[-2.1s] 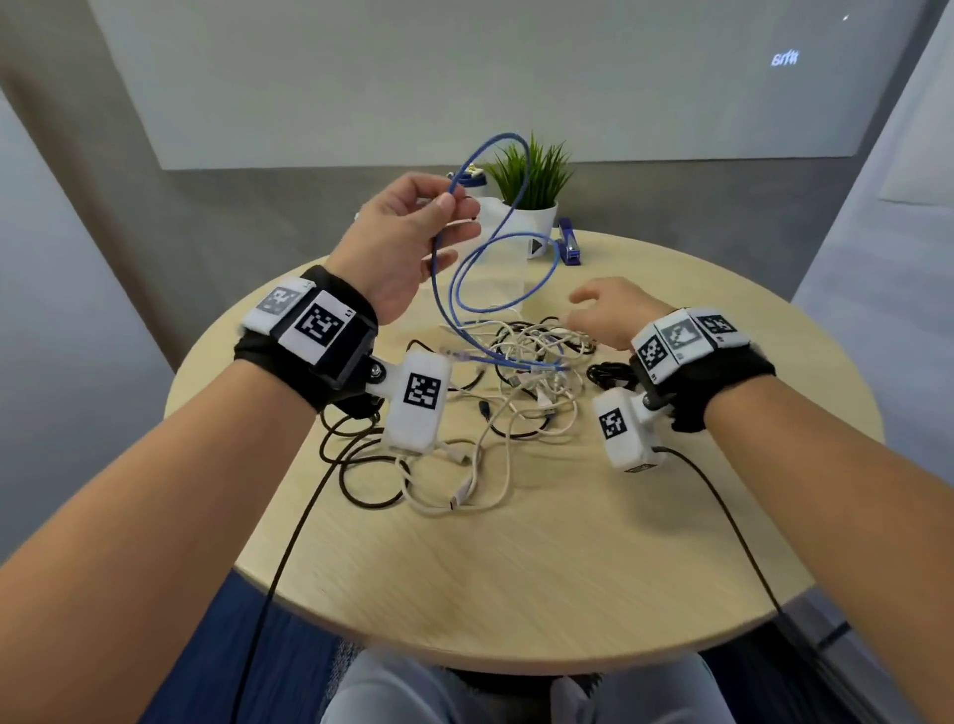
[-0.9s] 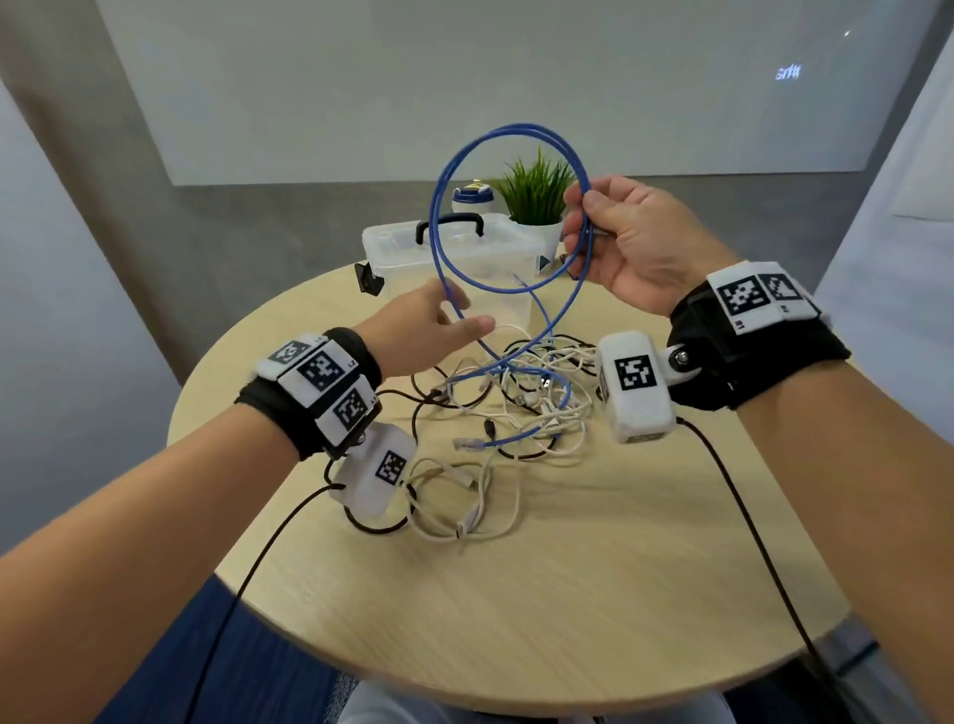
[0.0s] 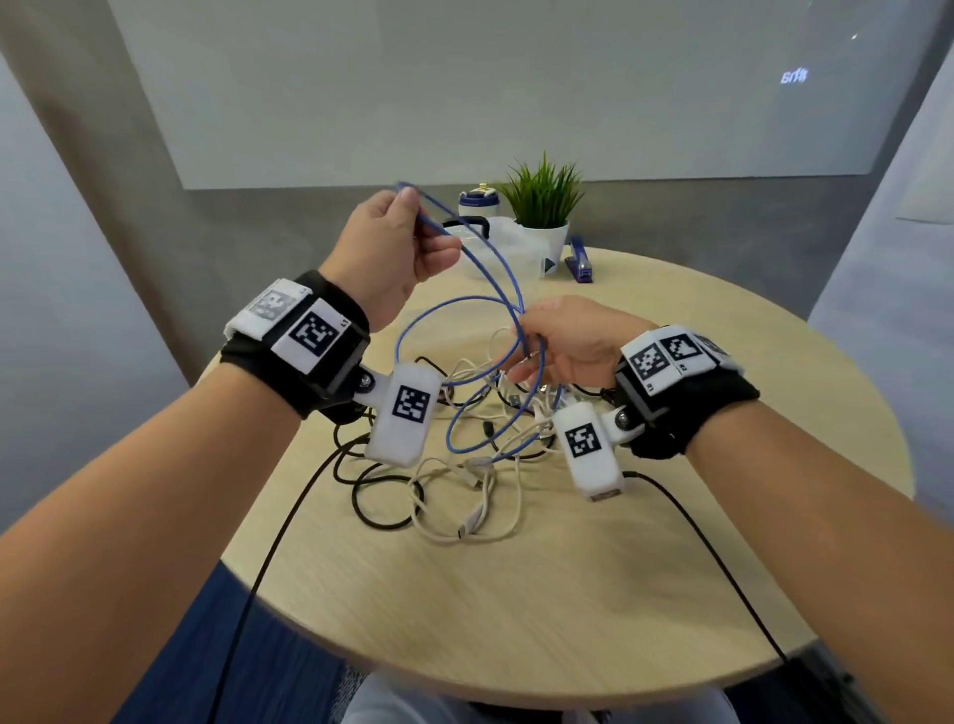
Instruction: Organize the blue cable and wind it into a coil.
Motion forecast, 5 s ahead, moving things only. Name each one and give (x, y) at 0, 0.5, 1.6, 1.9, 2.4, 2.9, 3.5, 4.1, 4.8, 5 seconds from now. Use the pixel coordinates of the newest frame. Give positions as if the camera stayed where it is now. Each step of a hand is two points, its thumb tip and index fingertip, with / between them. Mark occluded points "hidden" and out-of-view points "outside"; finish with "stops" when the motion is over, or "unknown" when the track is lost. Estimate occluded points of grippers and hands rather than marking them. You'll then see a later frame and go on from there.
blue network cable: (484, 316) (494, 311) (496, 275) (501, 284) (498, 301) (454, 300) (492, 300) (466, 313) (493, 331) (493, 346)
left hand: (409, 191)/(427, 211) (490, 366)/(503, 347) (454, 188)/(411, 189) (533, 309)/(516, 288) (459, 235)/(461, 265) (427, 252)/(432, 265) (460, 239)/(471, 245) (437, 231)/(449, 242) (460, 257)/(461, 236) (468, 256)/(481, 276)
right hand: (519, 331)/(514, 340) (531, 272)/(528, 297) (535, 220)/(523, 239) (514, 233)/(510, 246) (498, 287)/(493, 308) (514, 258)/(522, 262) (519, 278)/(509, 285) (499, 295)/(492, 321) (534, 269)/(534, 285) (538, 256)/(533, 284)

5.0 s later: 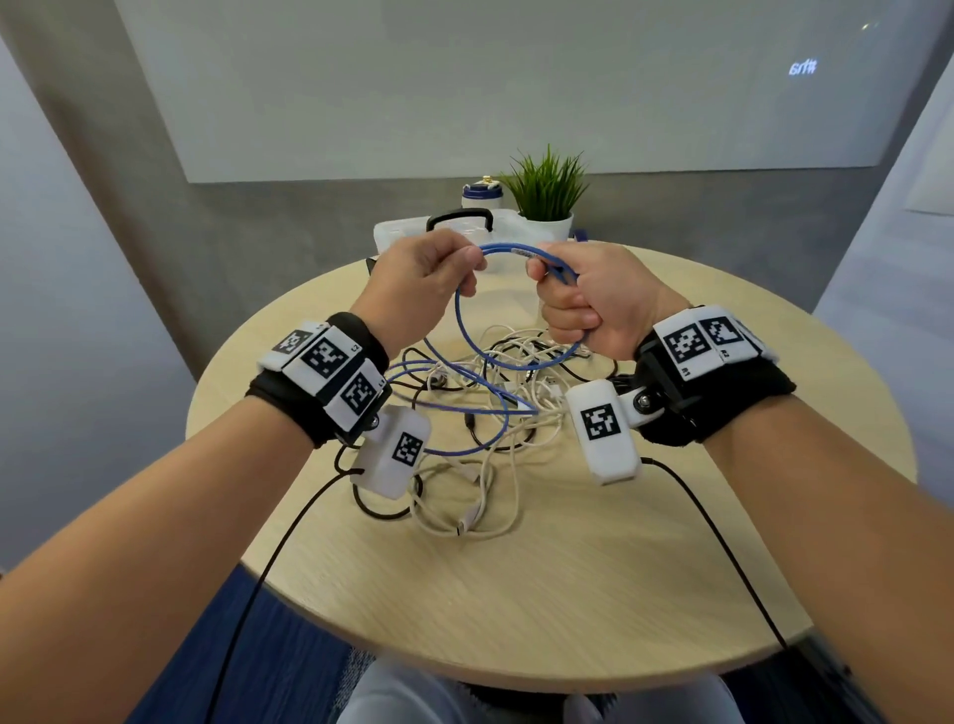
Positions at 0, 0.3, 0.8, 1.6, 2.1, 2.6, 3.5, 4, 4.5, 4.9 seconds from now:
blue network cable: (496, 336) (492, 331) (493, 320) (500, 291) (503, 308) (502, 309) (504, 286) (488, 305) (509, 292) (501, 307)
left hand: (471, 247)/(484, 266) (431, 236)/(447, 258) (433, 271)/(450, 279) (481, 284)/(507, 278) (455, 210)/(490, 285) (470, 306)/(478, 286) (453, 239)/(473, 261) (461, 285)/(484, 346) (497, 447)/(488, 439) (469, 241)/(470, 261)
right hand: (541, 246)/(536, 274) (549, 227)/(542, 269) (565, 207)/(571, 231) (533, 220)/(525, 246) (535, 246)/(524, 266) (547, 237)/(536, 253) (571, 216)/(554, 235) (538, 236)/(529, 259) (578, 223)/(560, 239) (552, 252)/(537, 274)

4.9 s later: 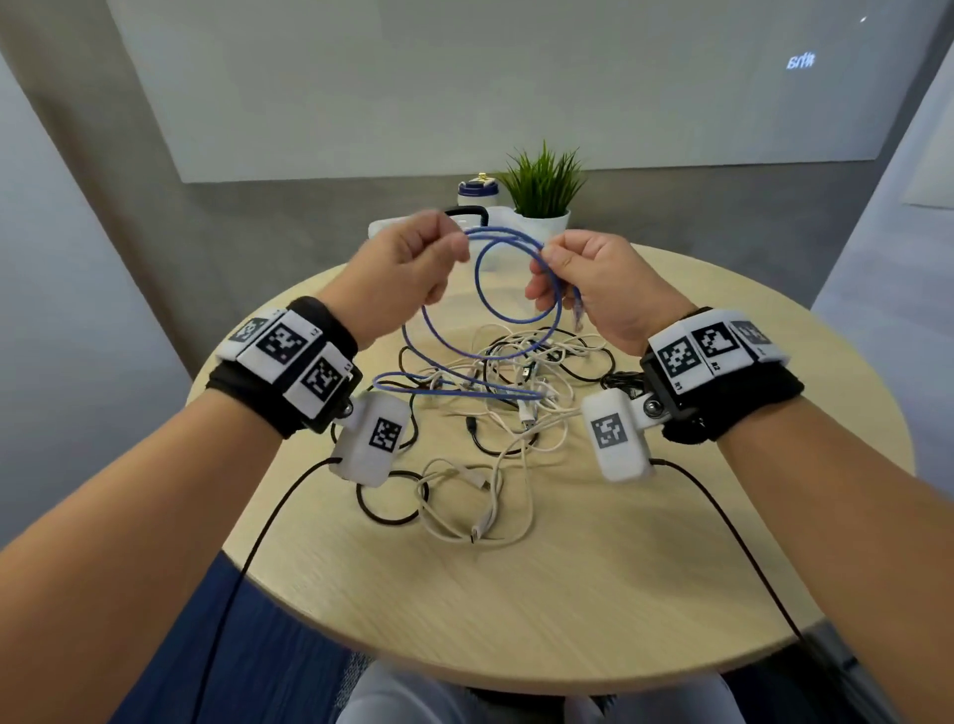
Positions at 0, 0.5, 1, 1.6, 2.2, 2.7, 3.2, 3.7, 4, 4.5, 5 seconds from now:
blue network cable: (495, 306) (485, 302) (481, 305) (500, 275) (522, 234) (521, 258) (522, 274) (518, 271) (506, 293) (521, 282) (506, 269)
left hand: (462, 240)/(463, 260) (395, 216)/(397, 238) (320, 216)/(333, 228) (413, 302)/(420, 311) (418, 264)/(424, 269) (438, 245)/(462, 258) (447, 303)/(480, 296) (455, 285)/(451, 254) (436, 259)/(441, 236) (444, 318)/(485, 280) (466, 277)/(486, 289)
right hand: (546, 250)/(531, 272) (550, 232)/(530, 255) (537, 245)/(528, 282) (593, 193)/(588, 233) (637, 161)/(615, 198) (605, 180)/(581, 222) (586, 200)/(575, 226) (577, 210)/(569, 236) (557, 232)/(551, 262) (563, 207)/(548, 235) (552, 214)/(544, 230)

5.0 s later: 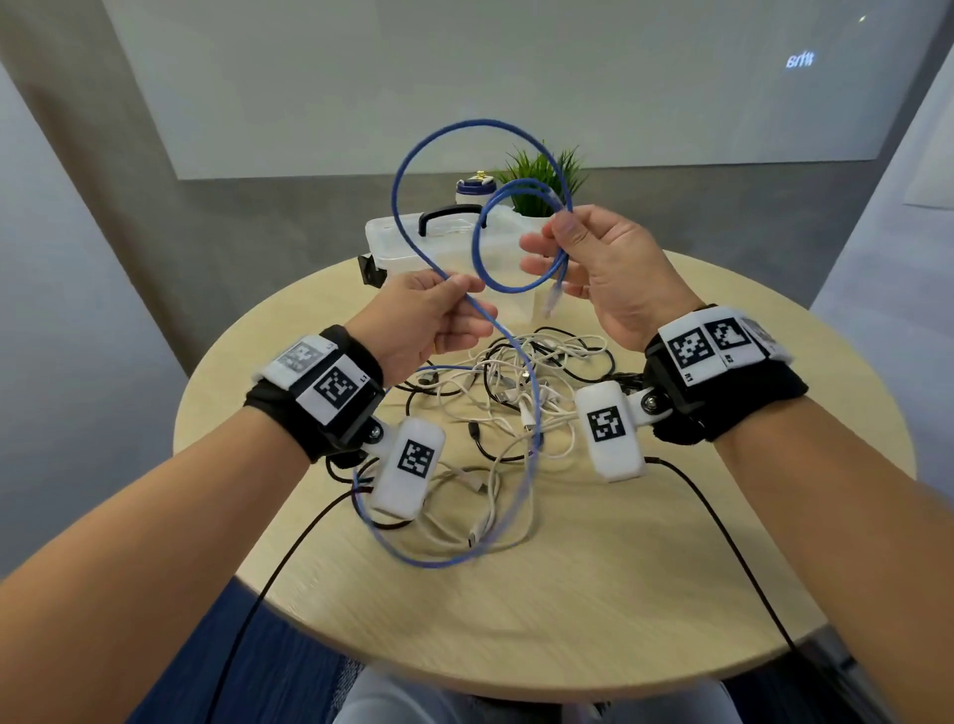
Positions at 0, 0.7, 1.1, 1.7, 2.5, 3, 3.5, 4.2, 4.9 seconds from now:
blue network cable: (504, 269) (511, 279) (506, 293) (492, 344) (514, 293) (504, 276) (505, 296) (531, 255) (554, 256)
left hand: (463, 276)/(484, 289) (572, 426)/(582, 405) (544, 305)/(547, 332) (425, 127)/(431, 195) (422, 269)/(419, 274) (431, 176)/(433, 165) (411, 206)/(405, 228) (375, 316)/(391, 329) (417, 367)/(418, 372)
right hand: (551, 213)/(543, 230) (552, 241)/(555, 251) (534, 270)/(528, 282) (515, 277)/(530, 308) (551, 226)/(550, 258) (560, 200)/(563, 252) (544, 222)/(559, 274) (595, 181)/(593, 235) (614, 196)/(598, 230)

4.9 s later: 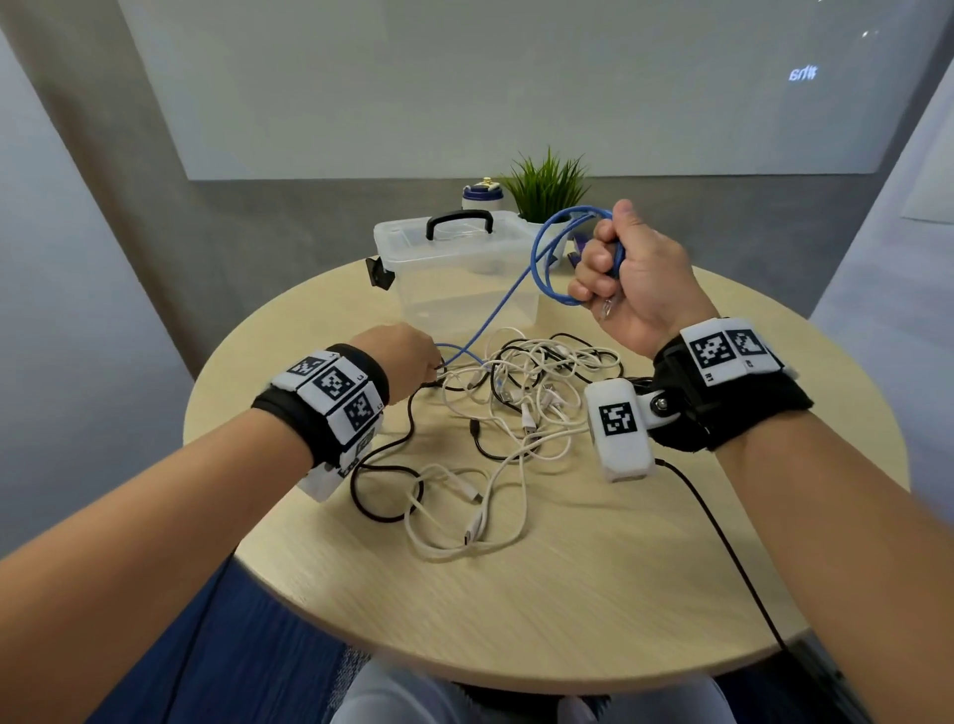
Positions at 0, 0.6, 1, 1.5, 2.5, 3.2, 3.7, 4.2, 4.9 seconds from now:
blue network cable: (559, 261) (559, 272) (520, 288) (567, 243) (577, 214) (542, 260) (519, 267) stops
left hand: (423, 368)/(424, 373) (475, 284)/(477, 296) (474, 228)/(472, 230) (484, 310)/(486, 323) (514, 261)/(513, 270) (464, 289)/(482, 282) (513, 263)/(519, 278) (497, 254)/(496, 290) (446, 271)/(453, 298)
right hand: (619, 205)/(603, 237) (550, 260)/(540, 264) (539, 252)/(552, 300) (631, 184)/(615, 226) (558, 217)/(556, 243) (567, 203)/(566, 238) (551, 209)/(545, 246) (548, 234)/(530, 256) (549, 214)/(547, 250)

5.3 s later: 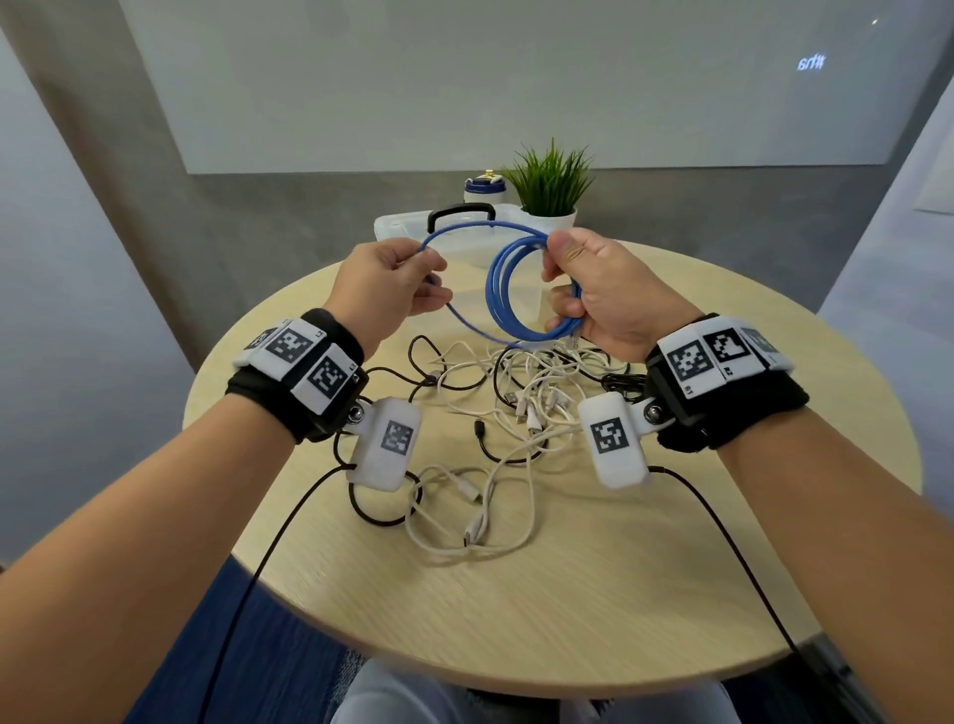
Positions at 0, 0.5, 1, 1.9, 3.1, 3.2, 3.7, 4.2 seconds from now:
blue network cable: (522, 287) (520, 303) (537, 274) (522, 288) (494, 323) (501, 323) (506, 299) (507, 312)
left hand: (431, 251)/(446, 264) (412, 229)/(430, 245) (499, 307)/(519, 333) (479, 238)/(502, 265) (495, 254)/(487, 291) (508, 255)/(493, 291) (498, 221)/(490, 263) (499, 235)/(484, 277)
right hand: (546, 232)/(537, 264) (531, 252)/(518, 276) (558, 233)/(548, 262) (578, 195)/(521, 243) (562, 244)/(547, 274) (567, 253)/(551, 276) (529, 281)/(507, 285) (527, 278)/(503, 296)

